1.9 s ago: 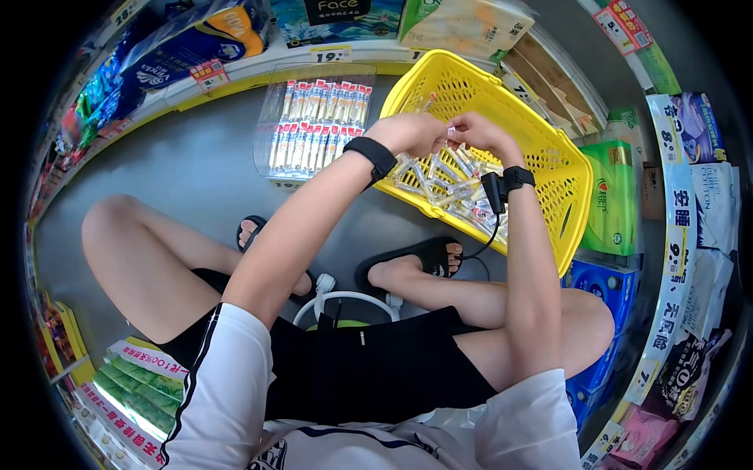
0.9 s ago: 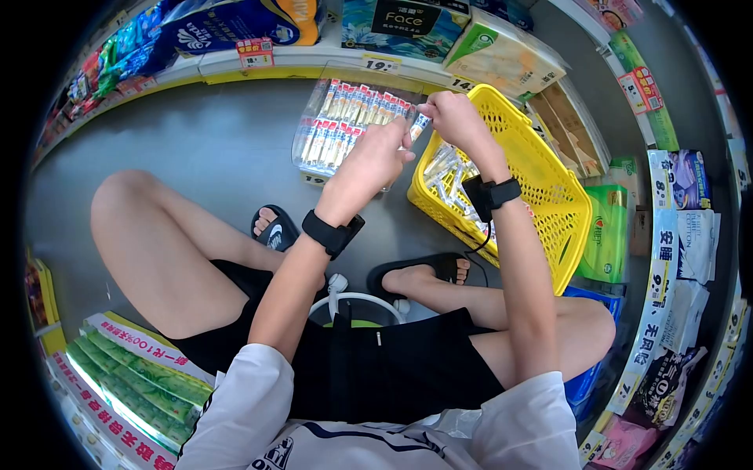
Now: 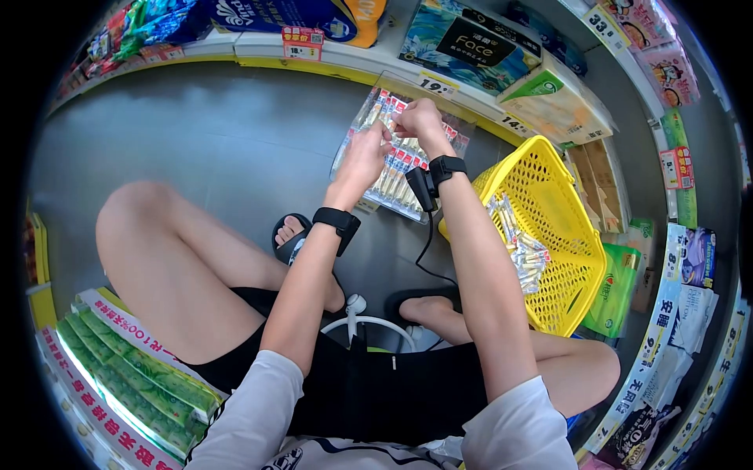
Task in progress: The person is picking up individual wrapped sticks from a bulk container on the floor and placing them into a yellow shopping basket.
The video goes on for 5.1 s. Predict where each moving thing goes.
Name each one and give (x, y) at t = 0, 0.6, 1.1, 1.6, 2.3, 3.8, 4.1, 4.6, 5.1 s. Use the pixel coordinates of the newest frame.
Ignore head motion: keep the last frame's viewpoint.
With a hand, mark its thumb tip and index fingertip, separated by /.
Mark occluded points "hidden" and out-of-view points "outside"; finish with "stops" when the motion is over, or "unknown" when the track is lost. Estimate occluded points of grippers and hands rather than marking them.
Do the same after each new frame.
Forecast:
wrapped snack stick with red tip: (391, 126) (384, 111) (382, 115) hidden hidden hidden hidden hidden hidden
left hand: (387, 143)/(383, 133) (373, 150)/(383, 123) (384, 146)/(379, 121) (387, 144)/(381, 121) (464, 185)/(455, 182) (499, 250)/(506, 249) (503, 244)/(503, 239) (514, 225)/(519, 221) (522, 226)/(527, 216)
right hand: (390, 111)/(398, 115) (385, 102)/(395, 103) (384, 101)/(394, 104) (386, 97)/(389, 96) (479, 139)/(479, 139) (513, 250)/(512, 242) (512, 244)/(512, 237) (518, 240)/(516, 235) (539, 246)/(533, 240)

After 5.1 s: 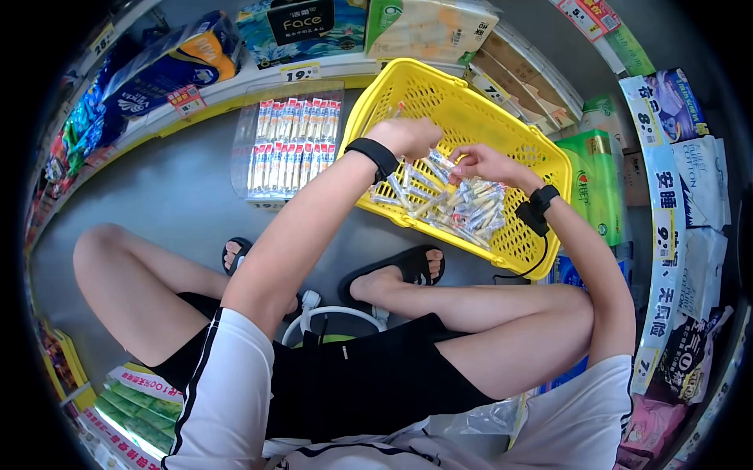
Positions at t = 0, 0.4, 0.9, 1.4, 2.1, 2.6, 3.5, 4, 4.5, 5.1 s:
wrapped snack stick with red tip: (441, 161) (448, 143) (393, 123) (311, 106) (264, 120) (273, 116) (269, 115) hidden hidden hidden
left hand: (421, 157)/(427, 144) (441, 166)/(421, 156) (400, 152)/(383, 126) (314, 141)/(303, 115) (257, 140)/(253, 133) (268, 140)/(266, 130) (268, 138)/(266, 132) (271, 158)/(272, 154) (296, 146)/(300, 143) (391, 164)/(399, 159)
right hand: (453, 170)/(447, 167) (447, 140)/(448, 149) (393, 120)/(396, 132) (308, 79)/(315, 81) (267, 100)/(276, 101) (273, 108)/(283, 105) (280, 101)/(283, 100) (265, 121)/(270, 121) (301, 105)/(309, 104) (421, 141)/(425, 140)

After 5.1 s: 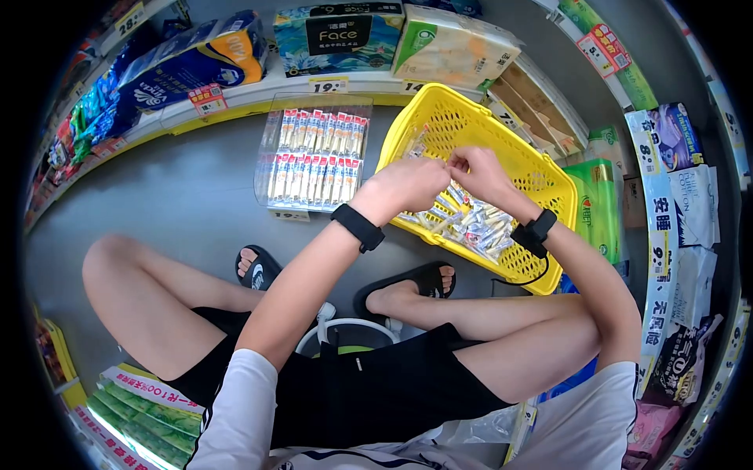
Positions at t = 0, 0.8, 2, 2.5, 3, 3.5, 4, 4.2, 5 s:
wrapped snack stick with red tip: hidden hidden hidden (470, 164) (435, 149) (355, 125) (313, 121) (312, 124) (315, 127)
left hand: (425, 185)/(432, 181) (458, 183)/(456, 184) (457, 187)/(457, 187) (450, 175)/(456, 174) (420, 177)/(429, 168) (347, 154)/(353, 137) (303, 143)/(300, 125) (302, 144)/(301, 130) (320, 150)/(319, 138)
right hand: (452, 166)/(455, 164) (476, 204)/(470, 195) (467, 208)/(463, 192) (471, 156)/(464, 156) (441, 129)/(438, 132) (361, 94)/(363, 95) (322, 106)/(322, 96) (318, 114)/(319, 105) (322, 125)/(322, 119)

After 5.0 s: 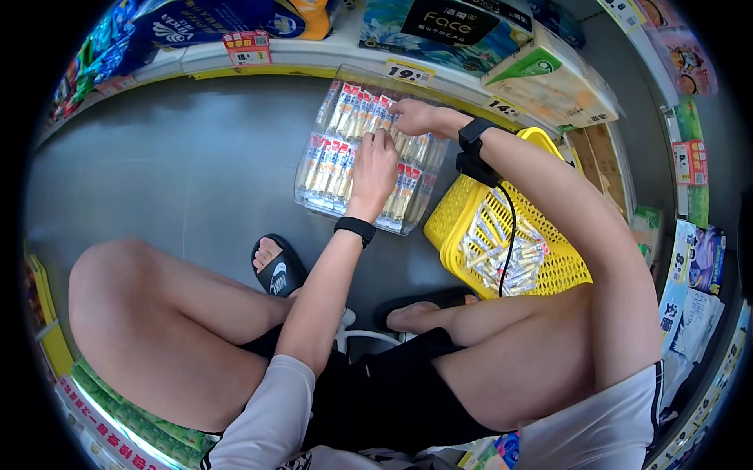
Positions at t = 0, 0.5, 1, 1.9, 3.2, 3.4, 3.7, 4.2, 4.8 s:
wrapped snack stick with red tip: hidden hidden hidden hidden hidden hidden (520, 215) (541, 205) (523, 197)
left hand: (385, 153)/(387, 138) (397, 152)/(397, 138) (445, 194)/(474, 186) (514, 226)/(515, 224) (493, 217)/(494, 211) (495, 213)/(496, 202) (509, 209)/(514, 200) (528, 216)/(534, 206) (510, 235)/(510, 224)
right hand: (395, 124)/(392, 111) (400, 116)/(391, 103) (453, 127)/(444, 117) (514, 223)/(507, 212) (487, 249)/(479, 230) (490, 246)/(487, 229) (517, 231)/(509, 222) (545, 197)/(545, 193) (531, 169)/(528, 173)

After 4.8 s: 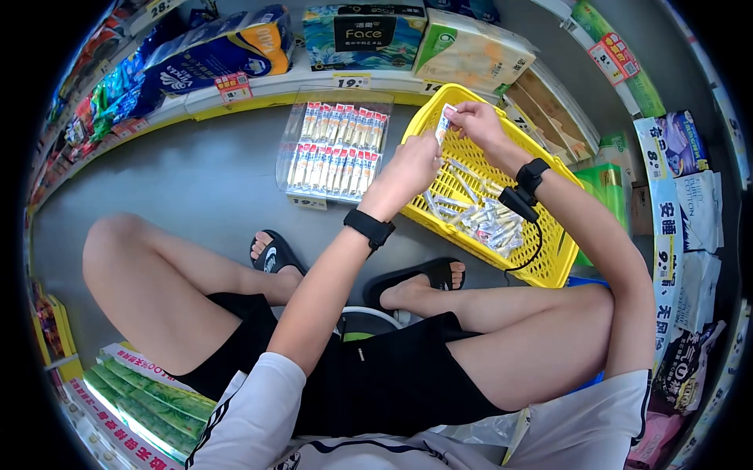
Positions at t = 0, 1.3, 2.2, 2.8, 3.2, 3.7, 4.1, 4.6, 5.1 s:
wrapped snack stick with red tip: (441, 128) (311, 118) (313, 116) (316, 112) hidden hidden hidden hidden hidden
left hand: (437, 159)/(432, 149) (310, 134)/(306, 128) (314, 135)/(316, 120) (319, 124)/(315, 115) (358, 115)/(353, 113) (438, 167)/(448, 159) (462, 183)/(462, 177) (459, 218)/(467, 215) (450, 214)/(459, 215)
right hand: (443, 107)/(446, 114) (325, 116)/(311, 108) (316, 130)/(321, 122) (330, 105)/(317, 104) (362, 97)/(357, 100) (426, 140)/(430, 135) (461, 182)/(456, 173) (482, 217)/(468, 211) (475, 204)/(470, 194)

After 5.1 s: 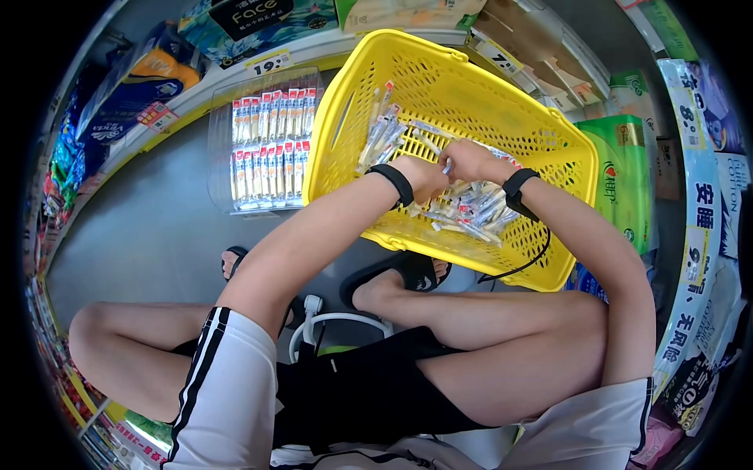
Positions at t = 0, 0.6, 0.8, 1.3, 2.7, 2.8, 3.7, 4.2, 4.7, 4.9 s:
wrapped snack stick with red tip: (446, 168) (454, 160) (452, 151) (425, 135) (245, 121) (249, 120) (275, 112) hidden hidden hidden
left hand: (418, 197)/(432, 194) (421, 170)/(433, 166) (411, 173)/(424, 160) (394, 184)/(406, 162) (247, 152)/(234, 139) (250, 148)/(238, 136) (271, 136)/(268, 125) (264, 139)/(260, 132) (251, 145)/(260, 133) (274, 145)/(280, 134)
right hand: (450, 177)/(444, 164) (450, 166)/(452, 160) (447, 141)/(457, 157) (422, 119)/(447, 138) (249, 95)/(254, 90) (257, 93)/(261, 86) (284, 126)/(293, 119) (270, 114)/(271, 111) (262, 110)/(268, 105) (294, 104)/(305, 102)

